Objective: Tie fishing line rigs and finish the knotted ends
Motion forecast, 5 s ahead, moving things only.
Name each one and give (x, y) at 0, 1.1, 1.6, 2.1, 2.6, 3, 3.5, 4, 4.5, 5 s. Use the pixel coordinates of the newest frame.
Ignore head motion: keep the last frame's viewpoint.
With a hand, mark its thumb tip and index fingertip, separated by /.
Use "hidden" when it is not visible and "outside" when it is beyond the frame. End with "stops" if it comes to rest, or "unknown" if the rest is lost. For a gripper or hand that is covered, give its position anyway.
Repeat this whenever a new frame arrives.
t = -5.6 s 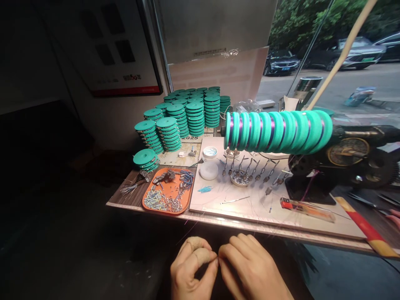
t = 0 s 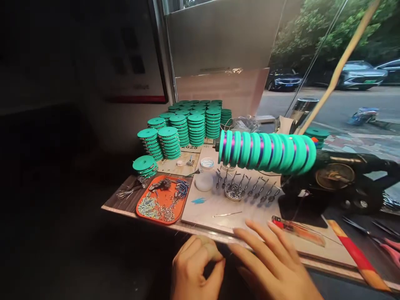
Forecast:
thin fishing line with blue sleeve: (225, 257) (225, 264) (224, 266) (223, 266) (223, 266) (223, 267) (223, 266) (226, 241) (223, 234) (216, 232)
left hand: (218, 257)/(223, 268) (218, 265)/(223, 273) (218, 266)/(222, 274) (216, 264)/(220, 275) (215, 268)/(218, 270) (218, 269)/(220, 279) (215, 267)/(219, 274) (217, 244)/(214, 239) (224, 239)/(221, 242) (223, 239)/(219, 231)
right hand: (257, 277)/(239, 260) (232, 259)/(228, 267) (231, 261)/(228, 273) (230, 260)/(227, 275) (228, 259)/(228, 276) (229, 261)/(227, 276) (229, 259)/(227, 275) (245, 251)/(242, 255) (235, 229)/(229, 227) (217, 222)/(221, 225)

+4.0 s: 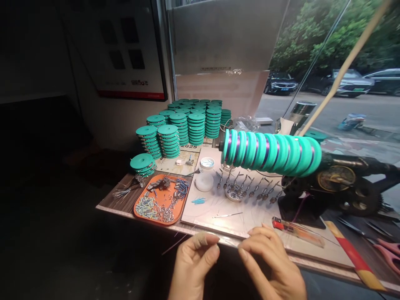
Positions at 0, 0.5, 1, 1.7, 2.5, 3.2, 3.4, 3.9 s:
thin fishing line with blue sleeve: (227, 242) (225, 236) (217, 234) (230, 247) stops
left hand: (218, 246)/(215, 241) (225, 241)/(223, 244) (224, 240)/(220, 232) (228, 249)/(228, 250) (227, 249)/(229, 253) (227, 249)/(229, 254) (228, 249)/(229, 255) (227, 248)/(229, 258)
right hand: (246, 252)/(243, 257) (236, 230)/(230, 228) (217, 223)/(221, 226) (231, 250)/(228, 255) (231, 248)/(225, 250) (230, 247)/(228, 252) (231, 246)/(228, 253) (232, 248)/(231, 259)

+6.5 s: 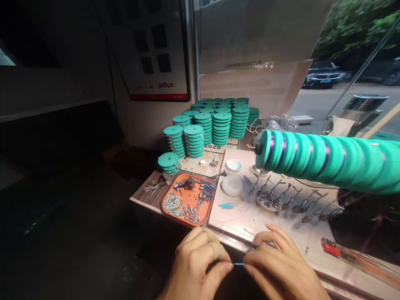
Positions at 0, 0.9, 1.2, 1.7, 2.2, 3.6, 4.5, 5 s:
thin fishing line with blue sleeve: (238, 264) (248, 266) (247, 273) (249, 269) (246, 265) (238, 233) (258, 234) (257, 233)
left hand: (228, 259)/(230, 266) (224, 247)/(217, 248) (239, 263)/(224, 253) (240, 262)/(225, 253) unknown
right hand: (254, 260)/(248, 268) (259, 273)/(260, 275) (260, 278)/(259, 281) (262, 275)/(261, 279) (257, 270)/(255, 275) (248, 232)/(248, 242) (291, 241)/(304, 255) (290, 238)/(302, 254)

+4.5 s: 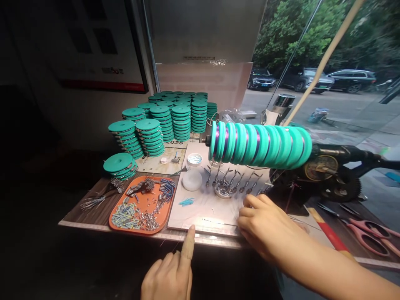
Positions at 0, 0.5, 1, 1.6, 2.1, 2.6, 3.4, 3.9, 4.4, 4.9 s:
thin fishing line with blue sleeve: (216, 230) (215, 229) (240, 242) (245, 242) (244, 243) (243, 243) (243, 245) (244, 253) (243, 263) (244, 271)
gray sinker with swivel: hidden hidden hidden hidden hidden hidden hidden (253, 212) (259, 223) (258, 225)
right hand: (242, 227)/(251, 238) (241, 225)/(250, 237) (244, 237)/(250, 251) (247, 239)/(247, 248) (249, 242)/(254, 257) (249, 245)/(248, 252) (248, 242)/(252, 256) (267, 258)/(262, 263) (247, 262)/(247, 268) (245, 266)/(243, 270)

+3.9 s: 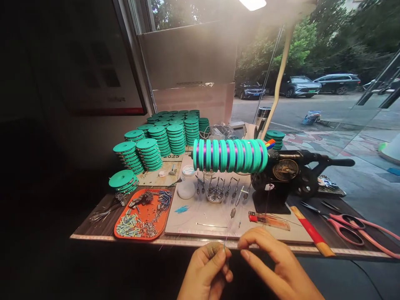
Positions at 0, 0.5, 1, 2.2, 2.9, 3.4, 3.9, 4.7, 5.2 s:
thin fishing line with blue sleeve: (226, 247) (226, 257) (227, 263) (230, 271) (258, 282) (237, 267) (232, 265) (234, 251) (252, 268)
gray sinker with swivel: (233, 212) (239, 222) (238, 223) (238, 224) (251, 225) (242, 224) (236, 220) (248, 223) (250, 228)
left hand: (230, 252)/(231, 258) (229, 261)/(233, 275) (230, 268)/(235, 284) (233, 277)/(236, 285) (262, 292)/(260, 298) (240, 273)/(240, 286) (236, 268)/(236, 278) (234, 260)/(237, 260) (259, 281)/(253, 285)
right hand: (244, 250)/(241, 255) (226, 253)/(230, 260) (226, 257)/(228, 263) (234, 265)/(233, 268) unknown

